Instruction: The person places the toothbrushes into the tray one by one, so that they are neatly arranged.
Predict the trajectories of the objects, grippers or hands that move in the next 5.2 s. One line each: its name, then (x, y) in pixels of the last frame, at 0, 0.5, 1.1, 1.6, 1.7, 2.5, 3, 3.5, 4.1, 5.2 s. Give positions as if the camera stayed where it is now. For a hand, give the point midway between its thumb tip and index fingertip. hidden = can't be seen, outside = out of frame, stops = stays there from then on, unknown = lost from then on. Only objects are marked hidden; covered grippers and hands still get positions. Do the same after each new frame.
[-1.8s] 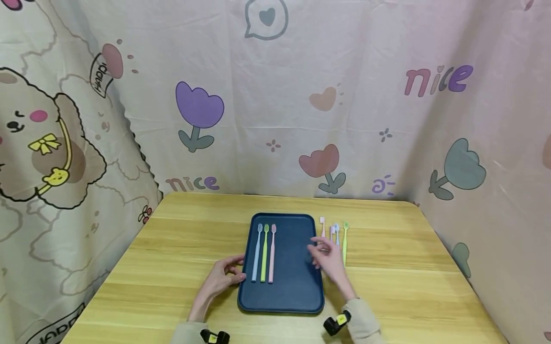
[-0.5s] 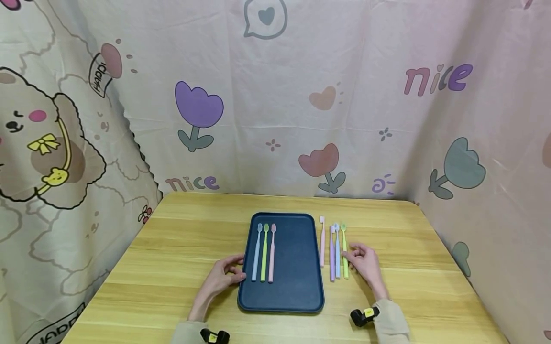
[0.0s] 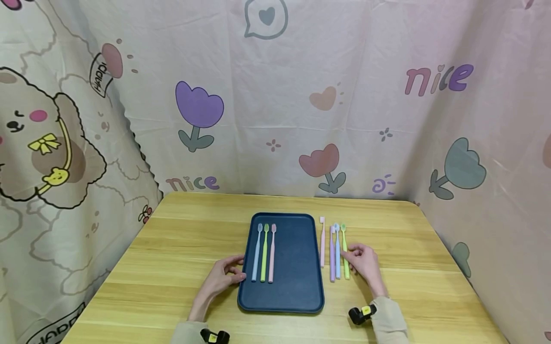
green toothbrush: (345, 250) (345, 251) (348, 251) (348, 251) (348, 250) (333, 251) (314, 251) (300, 251) (291, 252) (282, 254)
right hand: (341, 254) (341, 256) (343, 256) (344, 256) (344, 256) (325, 256) (308, 255) (292, 256) (283, 258) (275, 259)

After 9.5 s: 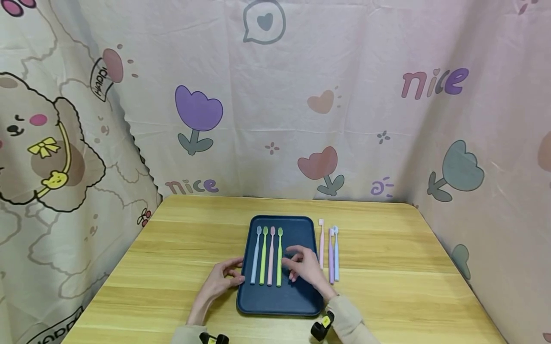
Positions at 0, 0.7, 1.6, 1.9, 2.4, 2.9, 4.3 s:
right hand: (280, 257) (332, 249) (333, 253) (334, 253) (333, 256) stops

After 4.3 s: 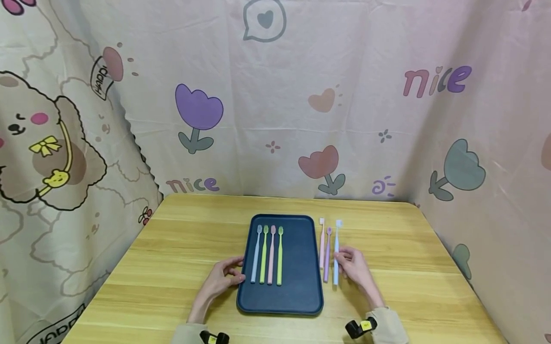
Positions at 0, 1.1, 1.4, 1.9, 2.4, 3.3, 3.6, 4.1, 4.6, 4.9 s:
light blue toothbrush: (337, 252) (305, 255) (300, 256) (293, 256) (291, 256) stops
right hand: (331, 256) (298, 261) (292, 261) (286, 262) (284, 261) stops

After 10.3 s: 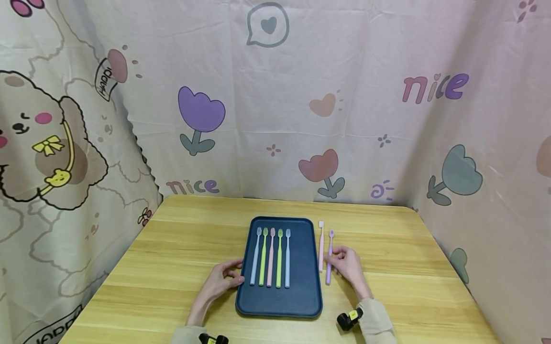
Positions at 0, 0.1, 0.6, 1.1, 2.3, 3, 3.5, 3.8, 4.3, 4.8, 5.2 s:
purple toothbrush: (330, 257) (330, 257) (331, 257) (331, 257) (325, 254) (308, 259) (303, 260) (301, 260) stops
right hand: (324, 258) (325, 258) (326, 259) (327, 259) (318, 257) (302, 262) (297, 262) (294, 262) stops

